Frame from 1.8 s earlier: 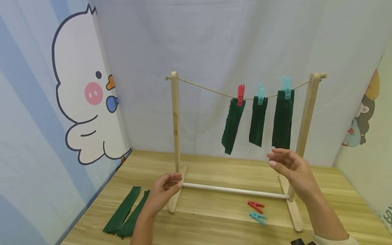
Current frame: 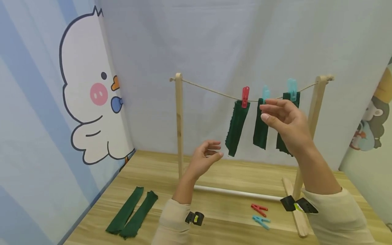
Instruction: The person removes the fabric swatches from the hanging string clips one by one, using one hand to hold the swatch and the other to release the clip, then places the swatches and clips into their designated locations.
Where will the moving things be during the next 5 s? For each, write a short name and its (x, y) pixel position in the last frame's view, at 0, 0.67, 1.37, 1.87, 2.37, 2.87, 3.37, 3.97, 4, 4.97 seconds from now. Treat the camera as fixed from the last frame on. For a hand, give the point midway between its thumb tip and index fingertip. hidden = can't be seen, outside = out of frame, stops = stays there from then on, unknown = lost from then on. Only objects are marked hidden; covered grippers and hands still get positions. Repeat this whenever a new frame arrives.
green fabric swatch: (236, 128) (236, 128) (238, 134) (235, 136) (234, 135) (233, 136) (229, 135) (231, 136) stops
left hand: (218, 147) (223, 144) (231, 156) (225, 158) (223, 158) (225, 158) (222, 159) (222, 161) stops
right hand: (259, 110) (251, 99) (245, 95) (243, 96) (240, 98) (235, 100) (240, 108) (245, 102) (246, 101) (255, 96)

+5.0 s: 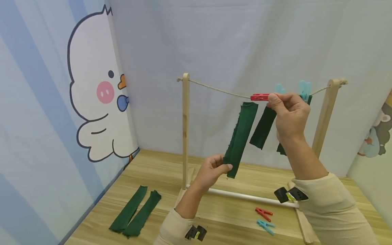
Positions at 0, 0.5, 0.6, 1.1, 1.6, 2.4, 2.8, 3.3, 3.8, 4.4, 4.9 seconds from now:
green fabric swatch: (240, 140) (239, 142) (238, 144) (235, 152) (213, 188) (206, 185) (194, 187) (178, 181) (177, 180) (171, 193) (170, 206)
red clothespin: (262, 97) (268, 97) (270, 97) (275, 99) (286, 111) (286, 145) (282, 163) (281, 187) (269, 209) (269, 227) (269, 234)
left hand: (227, 164) (223, 165) (222, 167) (220, 173) (214, 180) (202, 180) (191, 179) (177, 175) (175, 175) (170, 189) (164, 203)
right hand: (265, 98) (272, 97) (273, 98) (279, 100) (283, 113) (284, 143) (280, 158) (279, 184) (269, 207) (267, 221) (268, 229)

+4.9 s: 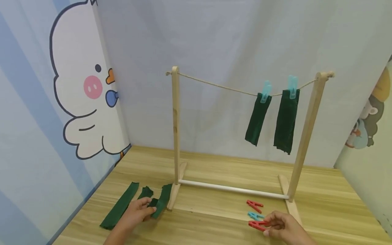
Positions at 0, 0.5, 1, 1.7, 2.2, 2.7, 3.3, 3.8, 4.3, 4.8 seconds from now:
green fabric swatch: (162, 201) (159, 211) (155, 216) (153, 218) (150, 219) (145, 217) (146, 218) (143, 225) stops
left hand: (156, 199) (151, 214) (144, 222) (140, 227) (137, 223) (130, 227) (133, 229) (138, 218) (153, 203) (165, 196)
right hand: (258, 221) (260, 225) (260, 225) (264, 225) (261, 223) (260, 223) (268, 213) (269, 195) (272, 182) (277, 172)

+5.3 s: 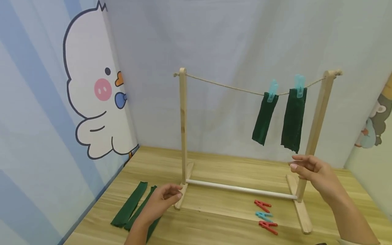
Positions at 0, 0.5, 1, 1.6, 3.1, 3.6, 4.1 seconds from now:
left hand: (180, 187) (188, 180) (200, 174) (213, 166) (242, 146) (247, 137) (253, 138)
right hand: (283, 160) (285, 154) (288, 144) (287, 133) (279, 101) (271, 93) (269, 89)

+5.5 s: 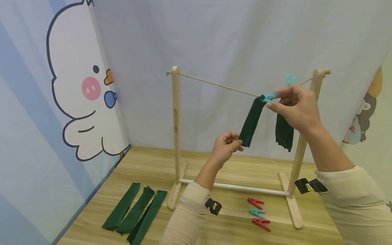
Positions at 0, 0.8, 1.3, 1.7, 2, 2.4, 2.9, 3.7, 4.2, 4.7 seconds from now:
green fabric swatch: (251, 121) (254, 126) (244, 157) (241, 160) (235, 166) (229, 172) (220, 178) (204, 185) (198, 181) (195, 190)
light blue clothespin: (271, 97) (272, 90) (274, 97) (275, 107) (276, 118) (274, 135) (273, 157) (269, 187) (267, 202) (261, 213)
left hand: (236, 139) (237, 144) (236, 150) (233, 153) (229, 159) (222, 166) (214, 172) (198, 177) (192, 175) (189, 184)
right hand: (265, 102) (270, 97) (271, 102) (272, 110) (274, 120) (273, 136) (272, 155) (267, 185) (265, 201) (261, 210)

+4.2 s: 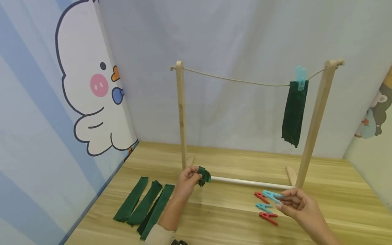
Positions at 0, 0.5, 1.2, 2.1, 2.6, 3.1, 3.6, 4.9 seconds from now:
green fabric swatch: (204, 176) (202, 183) (194, 200) (187, 211) (180, 213) (178, 223) stops
light blue clothespin: (273, 197) (268, 207) (267, 216) (272, 228) stops
left hand: (198, 170) (195, 178) (190, 197) (180, 218) (174, 221) (171, 220) (178, 210) (202, 188)
right hand: (272, 196) (267, 204) (265, 211) (271, 222) (271, 226) (272, 225) (273, 217) (281, 181)

